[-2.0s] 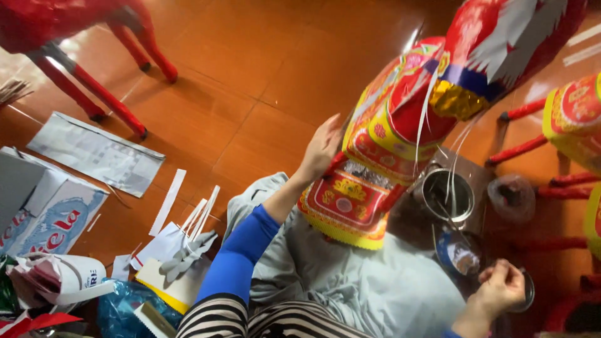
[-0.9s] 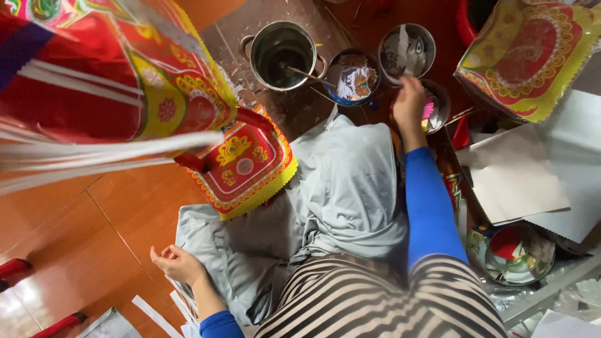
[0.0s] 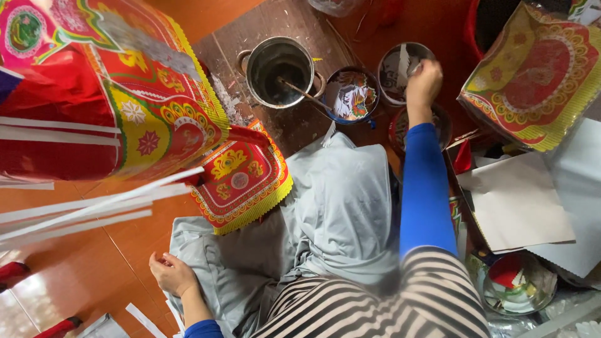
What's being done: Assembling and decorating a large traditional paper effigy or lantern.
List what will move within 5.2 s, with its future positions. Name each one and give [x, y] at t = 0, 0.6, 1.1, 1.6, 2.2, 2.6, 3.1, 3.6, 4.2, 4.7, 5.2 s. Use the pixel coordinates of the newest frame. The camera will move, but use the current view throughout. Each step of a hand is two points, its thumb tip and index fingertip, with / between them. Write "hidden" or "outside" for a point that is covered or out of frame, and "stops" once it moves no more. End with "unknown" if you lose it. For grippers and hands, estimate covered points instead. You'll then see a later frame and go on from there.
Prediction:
paper eye cutout: hidden hidden hidden hidden hidden [232, 237] [132, 244] outside outside outside outside
paper eye cutout: hidden hidden hidden hidden hidden [237, 227] [271, 178] [276, 164] outside outside outside
left hand: [164, 253]/[154, 252] [164, 253]/[159, 253] [161, 255]/[159, 254] [154, 264]/[151, 262] [231, 234]/[240, 232] [231, 238]/[232, 229] [130, 247]/[129, 240] outside outside outside outside
right hand: [418, 69]/[419, 64] [397, 80]/[395, 74] [389, 74]/[399, 50] [405, 73]/[407, 79] [236, 242]/[229, 241] [233, 237]/[219, 230] [271, 189]/[271, 185] [277, 172]/[268, 174] outside outside outside

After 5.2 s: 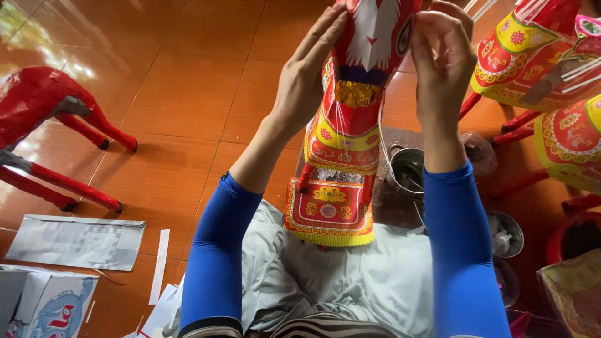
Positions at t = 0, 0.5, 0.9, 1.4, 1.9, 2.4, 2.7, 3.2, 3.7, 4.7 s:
paper eye cutout: [339, 28] [341, 30] [344, 21] [344, 22] [344, 23] [340, 23] [335, 32] [317, 188] stops
paper eye cutout: [405, 37] [409, 35] [411, 34] [417, 30] [415, 29] [408, 28] [399, 37] [390, 205] stops
left hand: [333, 54]/[342, 16] [333, 40]/[346, 11] [327, 51]/[340, 16] [342, 60]/[351, 10] [319, 18]/[346, 2] [308, 46]/[330, 10] [323, 42]/[340, 6] [308, 39]/[313, 13] [258, 183]/[262, 179] [256, 200]/[258, 196]
right hand: [413, 30]/[414, 22] [410, 33]/[418, 17] [411, 36]/[411, 28] [411, 30]/[416, 13] [423, 25]/[418, 15] [418, 29]/[416, 23] [418, 33]/[415, 21] [447, 63]/[440, 54] [395, 180]/[395, 185] [455, 295]/[456, 292]

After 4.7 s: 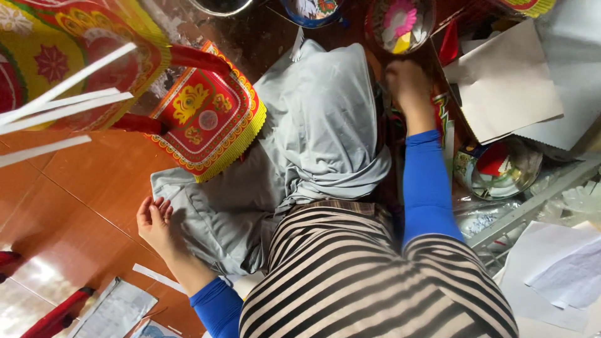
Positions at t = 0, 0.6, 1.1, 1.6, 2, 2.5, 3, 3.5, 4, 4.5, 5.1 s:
red decorated paper horse: [75, 61] [75, 61] [61, 37] [61, 38] [88, 72] [84, 78] [89, 87] [90, 108] [77, 97] [98, 81] [72, 39]
blue and white pen: hidden hidden hidden hidden hidden hidden hidden hidden hidden outside [399, 89]
left hand: [149, 205]/[147, 198] outside outside outside outside outside outside outside outside outside [53, 187]/[77, 154]
right hand: [388, 71]/[388, 66] [367, 62]/[364, 54] [371, 36]/outside unknown

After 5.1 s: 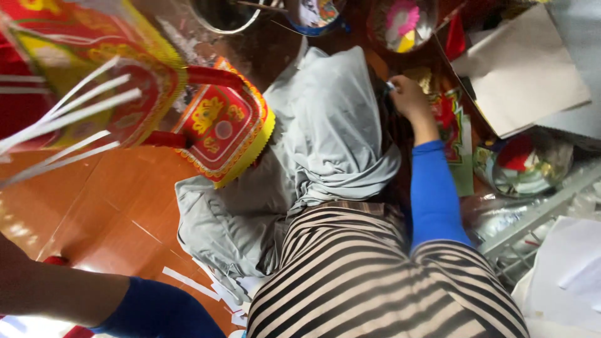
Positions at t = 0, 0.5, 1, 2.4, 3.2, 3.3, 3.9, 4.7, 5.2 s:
red folded paper ear: hidden [462, 37] [460, 40] [251, 191] [203, 174] [202, 171] [205, 156] [211, 157] [213, 158]
left hand: [44, 189]/[66, 160] [120, 219]/[129, 203] [134, 215]/[138, 204] [262, 187]/[262, 186] [197, 175]/[205, 169] [198, 175]/[206, 170] [210, 163]/[213, 161] [212, 163]/[217, 159] [213, 165]/[219, 161]
right hand: [392, 88]/[391, 79] [448, 53]/[448, 55] [462, 53]/[463, 53] [247, 193]/[240, 191] [268, 162]/[265, 156] [251, 134]/[246, 126] [214, 27]/[207, 24] [195, 45]/[195, 39] [215, 50]/[216, 39]

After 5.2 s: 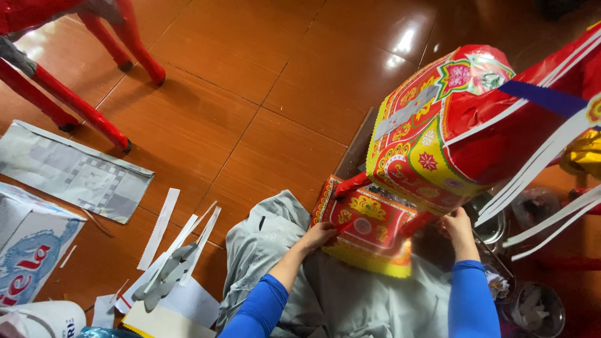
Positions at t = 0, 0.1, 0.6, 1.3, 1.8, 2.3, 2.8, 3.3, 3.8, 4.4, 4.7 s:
red folded paper ear: [344, 226] [344, 228] [356, 251] [353, 285] [334, 246] [336, 234] [340, 235] [339, 238] [351, 237] [367, 260] [374, 276]
left hand: [339, 230]/[341, 231] [338, 231]/[340, 233] [346, 251]/[347, 252] [344, 276]/[345, 283] [334, 244]/[338, 241] [331, 230]/[338, 232] [336, 233]/[343, 233] [335, 237]/[342, 237] [341, 249]/[347, 246] [361, 270]/[365, 265] [361, 278]/[367, 275]
right hand: [440, 213]/[444, 210] [441, 216]/[447, 211] [390, 271]/[393, 255] [374, 305]/[372, 298] outside outside outside outside outside [411, 289]/[418, 270] [386, 288]/[392, 267]

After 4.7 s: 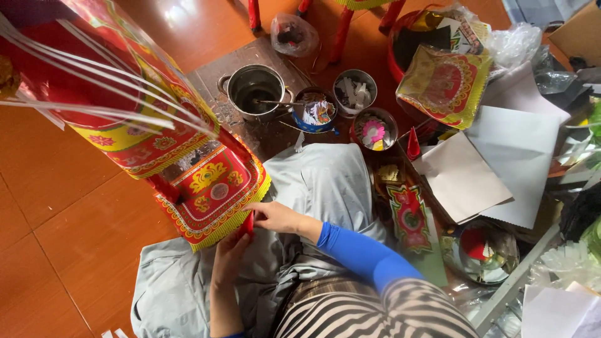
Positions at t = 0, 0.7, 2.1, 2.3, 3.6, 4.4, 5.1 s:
red folded paper ear: [247, 225] [233, 218] [244, 213] [244, 213] [249, 217] [206, 210] [199, 236]
left hand: [246, 236]/[250, 228] [234, 229]/[237, 220] [246, 220]/[241, 216] [244, 220]/[242, 216] [246, 223]/[244, 219] [208, 217]/[211, 217] [205, 243]/[201, 243]
right hand: [257, 223]/[241, 209] [255, 201]/[251, 202] [246, 211]/[243, 208] [246, 212]/[243, 210] [253, 209]/[251, 207] [366, 136]/[363, 130] unknown

